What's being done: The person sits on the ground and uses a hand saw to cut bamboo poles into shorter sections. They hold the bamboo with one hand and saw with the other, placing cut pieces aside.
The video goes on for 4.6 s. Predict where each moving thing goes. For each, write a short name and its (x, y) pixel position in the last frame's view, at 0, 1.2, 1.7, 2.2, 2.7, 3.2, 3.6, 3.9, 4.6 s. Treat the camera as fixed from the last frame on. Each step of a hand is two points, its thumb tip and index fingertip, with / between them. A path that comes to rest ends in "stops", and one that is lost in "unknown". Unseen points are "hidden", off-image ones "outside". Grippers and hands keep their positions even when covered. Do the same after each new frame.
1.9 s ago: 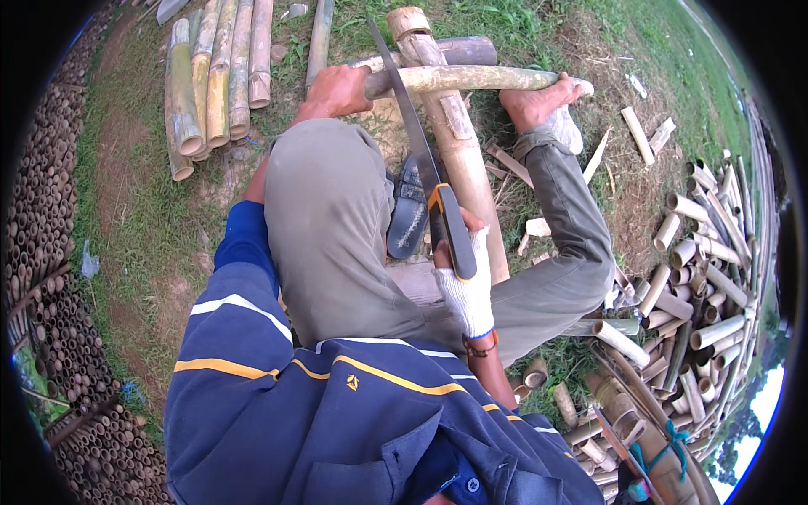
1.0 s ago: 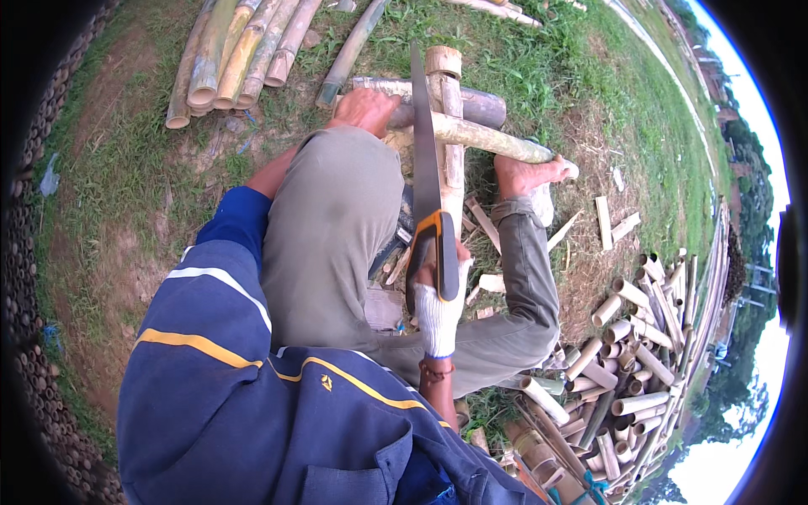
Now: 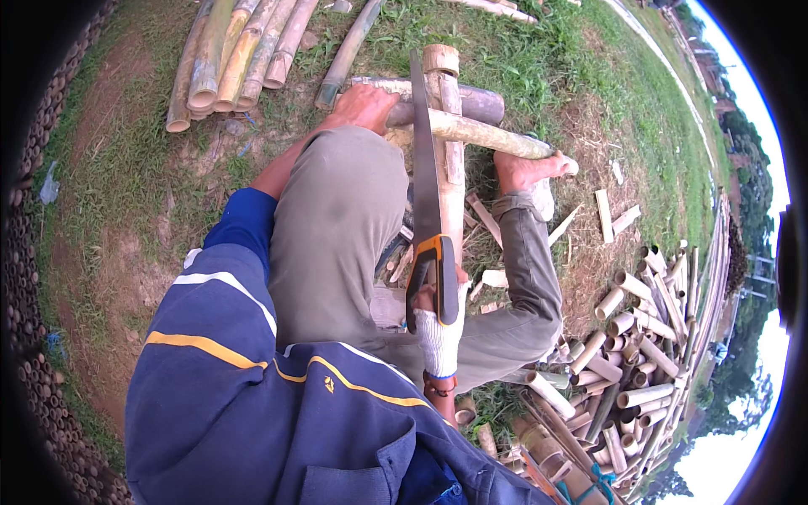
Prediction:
hand saw with black and orange handle: (428, 208) (434, 178) (455, 144) (442, 174) (434, 238) (447, 172) (445, 137) (441, 198) (451, 220)
yellow-green bamboo pole: (473, 133) (502, 142) (506, 150) (503, 142) (496, 142) (504, 144) (499, 143) (499, 139) (509, 152)
short dark bamboo piece: (399, 114) (412, 112) (420, 118) (416, 113) (411, 119) (422, 116) (419, 116) (416, 113) (434, 124)
left hand: (378, 121)/(387, 105) (390, 124)/(398, 101) (401, 129)/(408, 103) (398, 128)/(403, 104) (394, 133)/(398, 109) (402, 129)/(408, 105) (401, 133)/(402, 109) (398, 129)/(399, 104) (414, 137)/(417, 116)
right hand: (422, 280)/(441, 251) (413, 250)/(442, 219) (432, 194)/(458, 170) (427, 260)/(451, 232) (424, 336)/(446, 309) (425, 250)/(449, 224) (431, 203)/(451, 180) (424, 288)/(449, 261) (432, 308)/(455, 280)

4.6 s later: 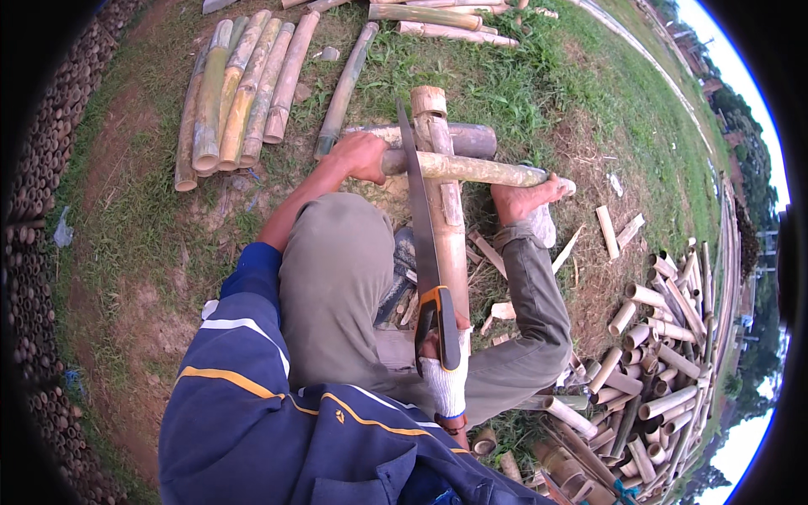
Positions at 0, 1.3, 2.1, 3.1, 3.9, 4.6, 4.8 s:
hand saw with black and orange handle: (427, 252) (415, 278) (416, 280) (414, 221) (417, 292) (419, 298) (407, 155)
yellow-green bamboo pole: (470, 169) (457, 164) (449, 160) (451, 159) (441, 163) (444, 160) (456, 160)
short dark bamboo piece: (393, 162) (373, 160) (362, 158) (367, 155) (360, 163) (364, 159) (367, 153)
left hand: (377, 180)/(375, 158) (362, 179)/(362, 151) (358, 180)/(353, 148) (364, 169)/(361, 143) (356, 183)/(352, 157) (358, 178)/(355, 151) (365, 174)/(362, 147)
right hand: (429, 339)/(445, 308) (425, 359)/(438, 324) (421, 350)/(434, 315) (406, 280)/(428, 251) (426, 355)/(437, 321) (421, 355)/(436, 321) (396, 205)/(412, 190)

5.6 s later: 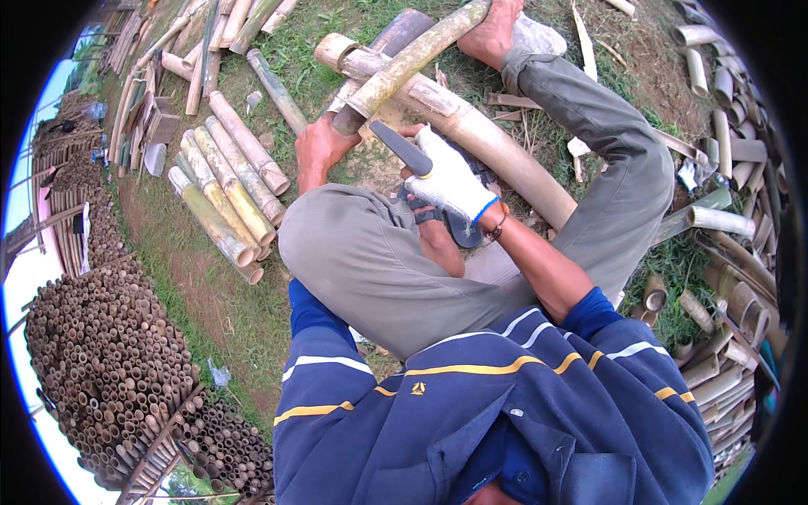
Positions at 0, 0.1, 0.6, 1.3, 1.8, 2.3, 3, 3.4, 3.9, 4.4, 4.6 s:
hand saw with black and orange handle: (376, 128) (408, 150) (353, 100) (348, 102) (366, 125) (465, 196) (392, 132) (399, 130) (391, 140) (399, 138) (383, 140)
yellow-green bamboo pole: (414, 56) (417, 58) (418, 59) (422, 59) (410, 66) (434, 56) (440, 48) (446, 45) (434, 48) (437, 50) (419, 51)
short dark bamboo piece: (347, 120) (353, 121) (354, 120) (358, 121) (354, 131) (365, 126) (362, 127) (368, 120) (359, 128) (361, 122) (348, 130)
left hand: (361, 138)/(338, 120) (361, 141)/(340, 123) (366, 137)/(343, 118) (366, 140)/(344, 123) (365, 140)/(343, 127) (377, 135)/(356, 117) (367, 146)/(346, 128) (367, 143)/(350, 123) (366, 144)/(351, 126) (365, 144)/(347, 121) (361, 146)/(342, 123)
right hand: (413, 173)/(405, 140) (445, 199)/(437, 163) (381, 143)/(387, 116) (383, 145)/(385, 119) (418, 161)/(410, 131) (502, 247)/(498, 201) (419, 173)/(413, 139) (422, 172)/(420, 137) (418, 177)/(413, 142) stops

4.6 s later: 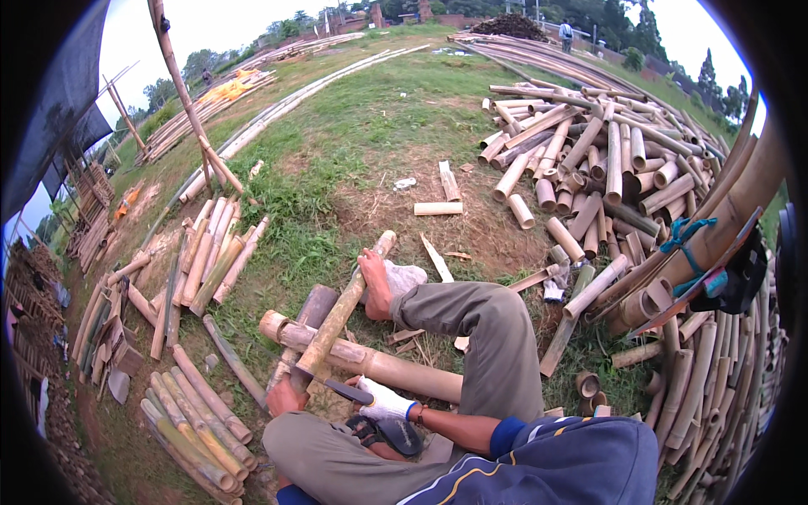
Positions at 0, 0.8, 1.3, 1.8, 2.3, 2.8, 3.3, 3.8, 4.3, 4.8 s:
hand saw with black and orange handle: (326, 383) (340, 378) (327, 373) (320, 369) (370, 396) (393, 405) (332, 376) (303, 355) (323, 371) (396, 404)
short dark bamboo piece: (299, 380) (310, 374) (307, 374) (303, 376) (303, 382) (309, 371) stops
right hand: (361, 405)/(350, 382) (361, 408)/(351, 386) (354, 401)/(347, 381) (341, 396)/(333, 370) (400, 426)/(386, 395) (444, 436)/(426, 409) (375, 404)/(361, 382) (336, 377)/(327, 355) (363, 390)/(353, 373) (442, 425)/(423, 404)

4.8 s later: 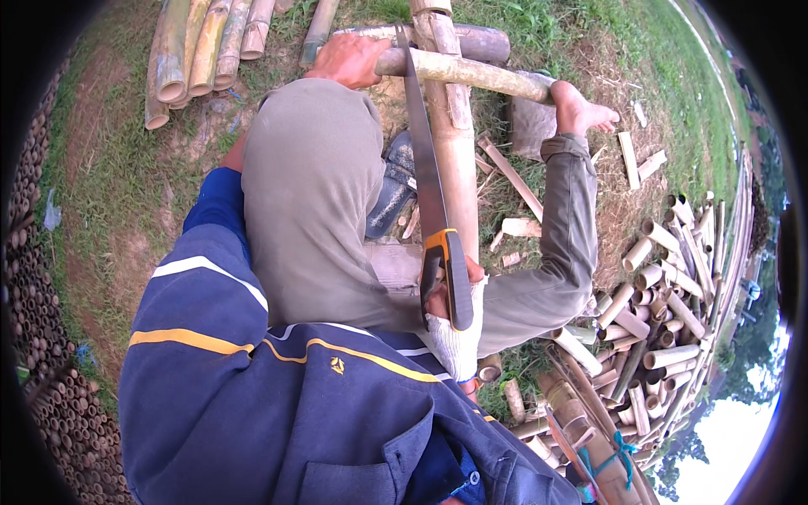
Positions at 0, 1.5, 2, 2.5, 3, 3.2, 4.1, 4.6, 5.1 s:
hand saw with black and orange handle: (432, 202) (428, 69) (423, 148) (434, 215) (423, 134) (428, 205) (423, 48) (423, 118) (427, 207)
yellow-green bamboo pole: (477, 73) (481, 75) (473, 74) (472, 72) (471, 68) (462, 72) (467, 71) (432, 66) (433, 65)
right hand: (437, 274)/(451, 238) (422, 130)/(439, 104) (423, 214)/(441, 181) (435, 289)/(449, 249) (415, 211)/(438, 175) (427, 266)/(446, 229) (407, 93)/(429, 83) (415, 173)/(433, 145) (428, 274)/(446, 236)

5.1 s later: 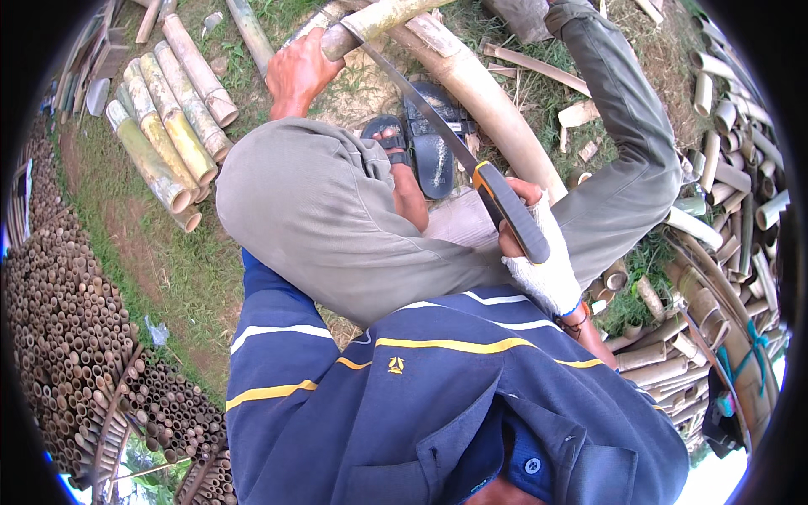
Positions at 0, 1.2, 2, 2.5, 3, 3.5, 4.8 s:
hand saw with black and orange handle: (462, 154) (454, 145) (433, 106) (453, 145) (425, 96) (369, 42) (405, 106)
yellow-green bamboo pole: (385, 14) (403, 4) (406, 8) (386, 8) outside outside outside
short dark bamboo piece: (337, 42) (334, 42) (343, 39) (328, 46) (344, 37) (335, 39) (311, 53)
right hand: (499, 221)/(497, 174) (490, 208)/(485, 164) (453, 167)/(454, 125) (485, 207)/(488, 161) (448, 164)/(446, 119) (392, 107)/(396, 67) (449, 190)/(437, 159)

